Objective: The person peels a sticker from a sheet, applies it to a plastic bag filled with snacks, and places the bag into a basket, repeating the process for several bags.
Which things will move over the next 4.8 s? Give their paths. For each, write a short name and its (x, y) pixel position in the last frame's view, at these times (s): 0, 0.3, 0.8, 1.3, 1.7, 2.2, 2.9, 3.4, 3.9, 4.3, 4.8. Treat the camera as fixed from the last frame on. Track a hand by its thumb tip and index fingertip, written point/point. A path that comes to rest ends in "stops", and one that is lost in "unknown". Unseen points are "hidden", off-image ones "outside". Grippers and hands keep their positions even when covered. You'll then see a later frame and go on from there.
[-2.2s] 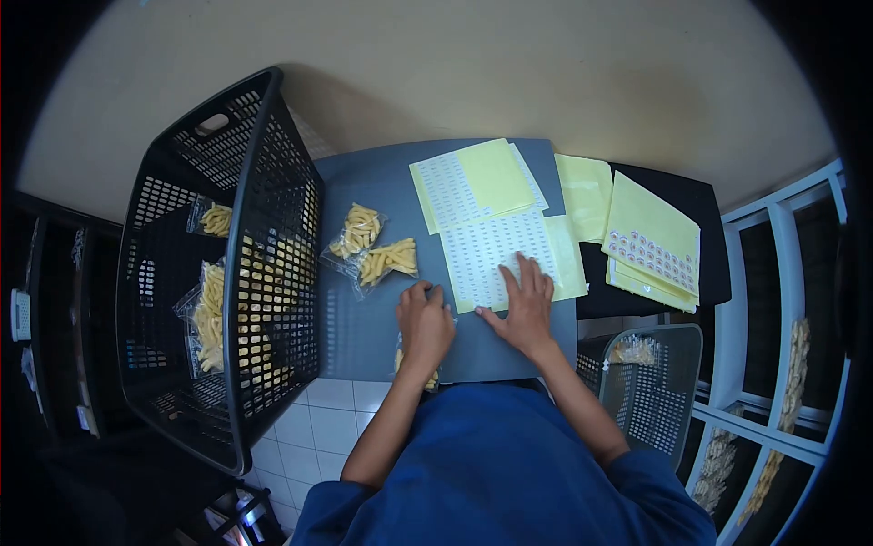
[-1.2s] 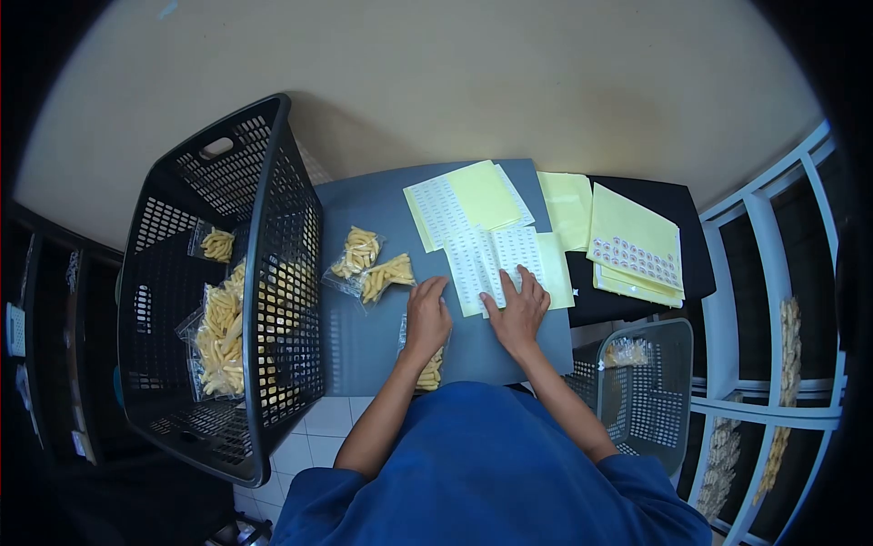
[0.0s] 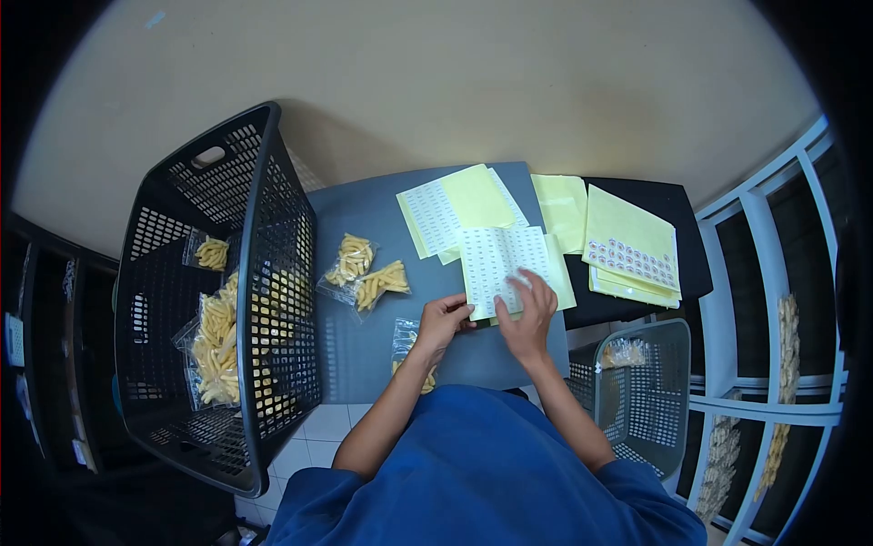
clear bag of snack sticks: (409, 360) (409, 360) (409, 360) (409, 360) (409, 360) (414, 355) (450, 340) (450, 338) (446, 339) (441, 336) (430, 340)
small white label: hidden hidden hidden (480, 305) (477, 307) (478, 326) (443, 304) (443, 301) (437, 303) stops
left hand: (473, 305)/(474, 297) (460, 306)/(458, 294) (463, 308)/(461, 296) (468, 317)/(474, 301) (459, 322)/(466, 305) (415, 331)/(412, 325) (441, 314)/(443, 300) (441, 310)/(444, 298) (432, 310)/(438, 303) (420, 309)/(430, 306) (408, 314)/(414, 316)
right hand: (503, 294)/(509, 283) (476, 313)/(477, 306) (485, 302)/(485, 302) (485, 310)/(486, 303) (479, 309)/(480, 304) (480, 330)/(481, 323) (448, 308)/(450, 301) (445, 305)/(451, 299) (441, 306)/(455, 298) (439, 306)/(463, 279) (443, 334)/(467, 301)

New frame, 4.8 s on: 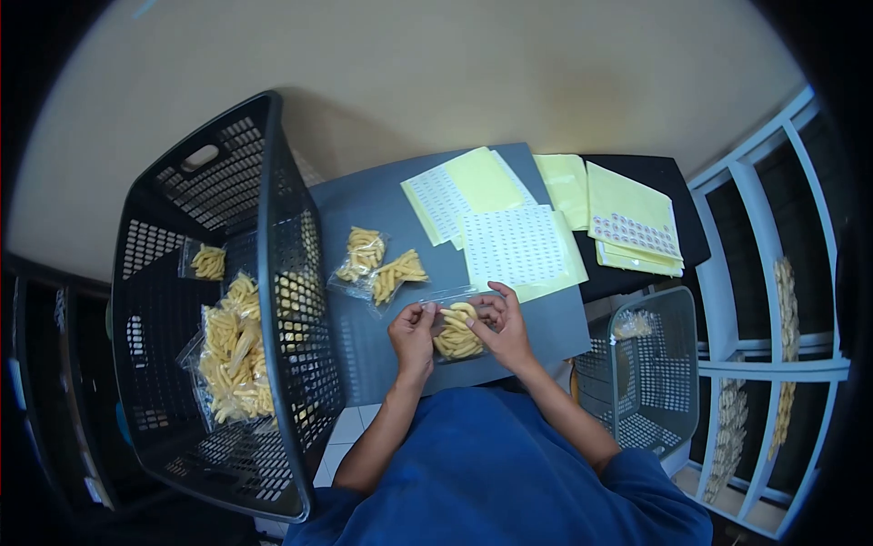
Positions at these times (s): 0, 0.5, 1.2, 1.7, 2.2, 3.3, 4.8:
round red and white sticker: hidden hidden hidden hidden (601, 222) (601, 219) (623, 203)
left hand: (431, 303)/(436, 304) (463, 298)/(453, 277) (594, 231)/(586, 221) (596, 224)/(589, 218) (595, 223)/(588, 211) (596, 220)/(596, 217) (616, 215)/(614, 203)
right hand: (470, 320)/(489, 284) (617, 270)/(616, 272) (610, 225)/(608, 219) (610, 221)/(608, 220) (610, 219)/(611, 218) (607, 216)/(607, 217) (626, 203)/(627, 203)

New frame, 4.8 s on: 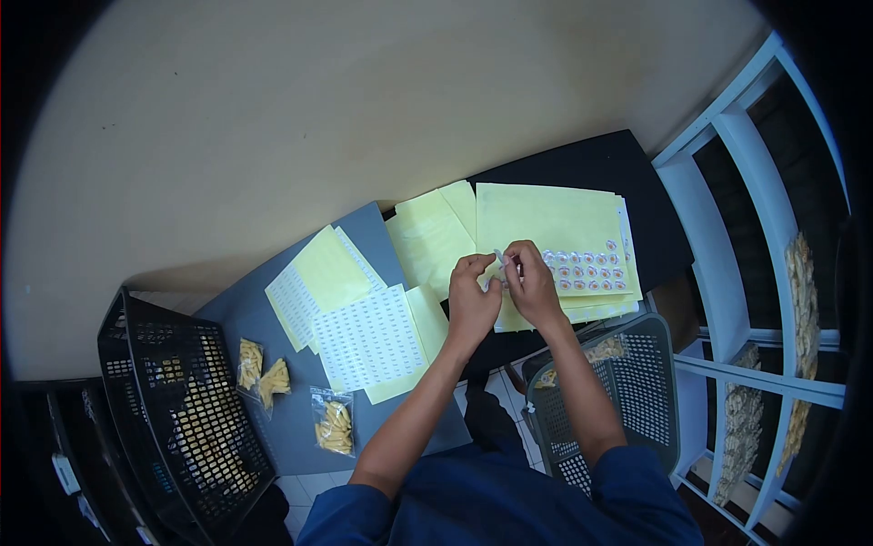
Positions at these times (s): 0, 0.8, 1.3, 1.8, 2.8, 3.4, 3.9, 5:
clear bag of snack sticks: (333, 423) (333, 423) (335, 421) (309, 433) (295, 444) (288, 454) (281, 458) (290, 471)
round red and white sticker: (502, 259) (351, 394) (344, 433) (310, 437) (312, 425) (317, 431) (317, 429) (344, 430)
small white label: (319, 399) (320, 395) (321, 393) (293, 397) (290, 396) (294, 403) (293, 401) hidden
left hand: (494, 279)/(492, 259) (339, 397)/(339, 383) (332, 429)/(322, 410) (298, 425)/(310, 411) (310, 430)/(309, 405) (310, 427)/(313, 414) (310, 429)/(312, 411) (342, 438)/(336, 411)
right hand: (507, 259)/(510, 255) (356, 395)/(360, 394) (342, 436)/(352, 432) (309, 440)/(320, 434) (313, 426)/(322, 421) (315, 432)/(324, 426) (317, 434)/(321, 422) (345, 431)/(357, 424)

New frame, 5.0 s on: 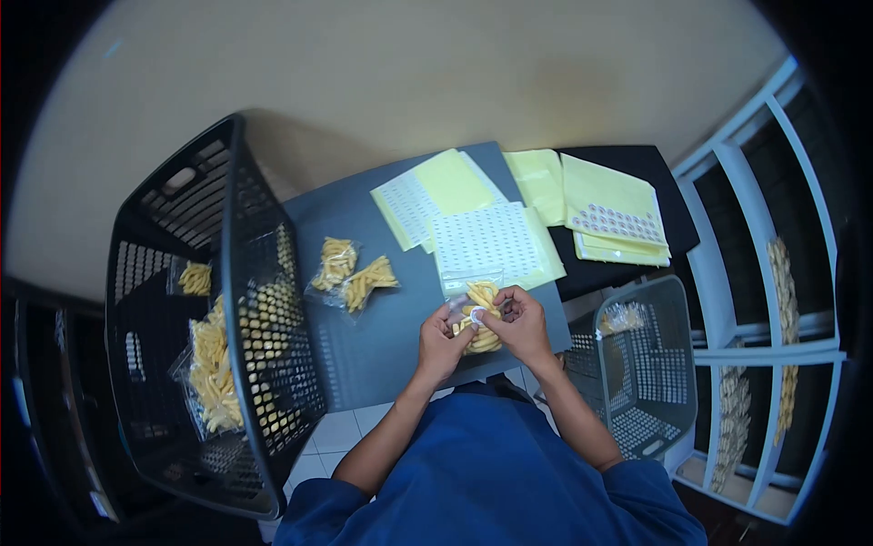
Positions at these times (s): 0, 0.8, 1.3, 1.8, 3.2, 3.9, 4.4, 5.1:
clear bag of snack sticks: (476, 315) (699, 288) (616, 321) (607, 324) stops
clear bag of snack sticks: (367, 283) (367, 283) (367, 283) (367, 283) (447, 304) (449, 327) (443, 340) (447, 353)
round red and white sticker: (477, 315) (637, 320) hidden hidden hidden hidden hidden hidden
small white label: hidden hidden (600, 309) (579, 314) hidden (425, 304) (436, 328) (431, 330)
left hand: (477, 323)/(468, 296) (613, 325)/(613, 298) (596, 311)/(602, 302) (574, 315)/(569, 311) (432, 314)/(423, 299) (428, 301)/(432, 296) (428, 322)/(429, 320) (420, 317)/(420, 319)
right hand: (480, 315)/(494, 307) (642, 326)/(643, 319) (590, 355)/(596, 350) (603, 346)/(604, 349) (442, 323)/(442, 294) (450, 301)/(450, 298) (441, 329)/(441, 326) (468, 316)/(468, 318)

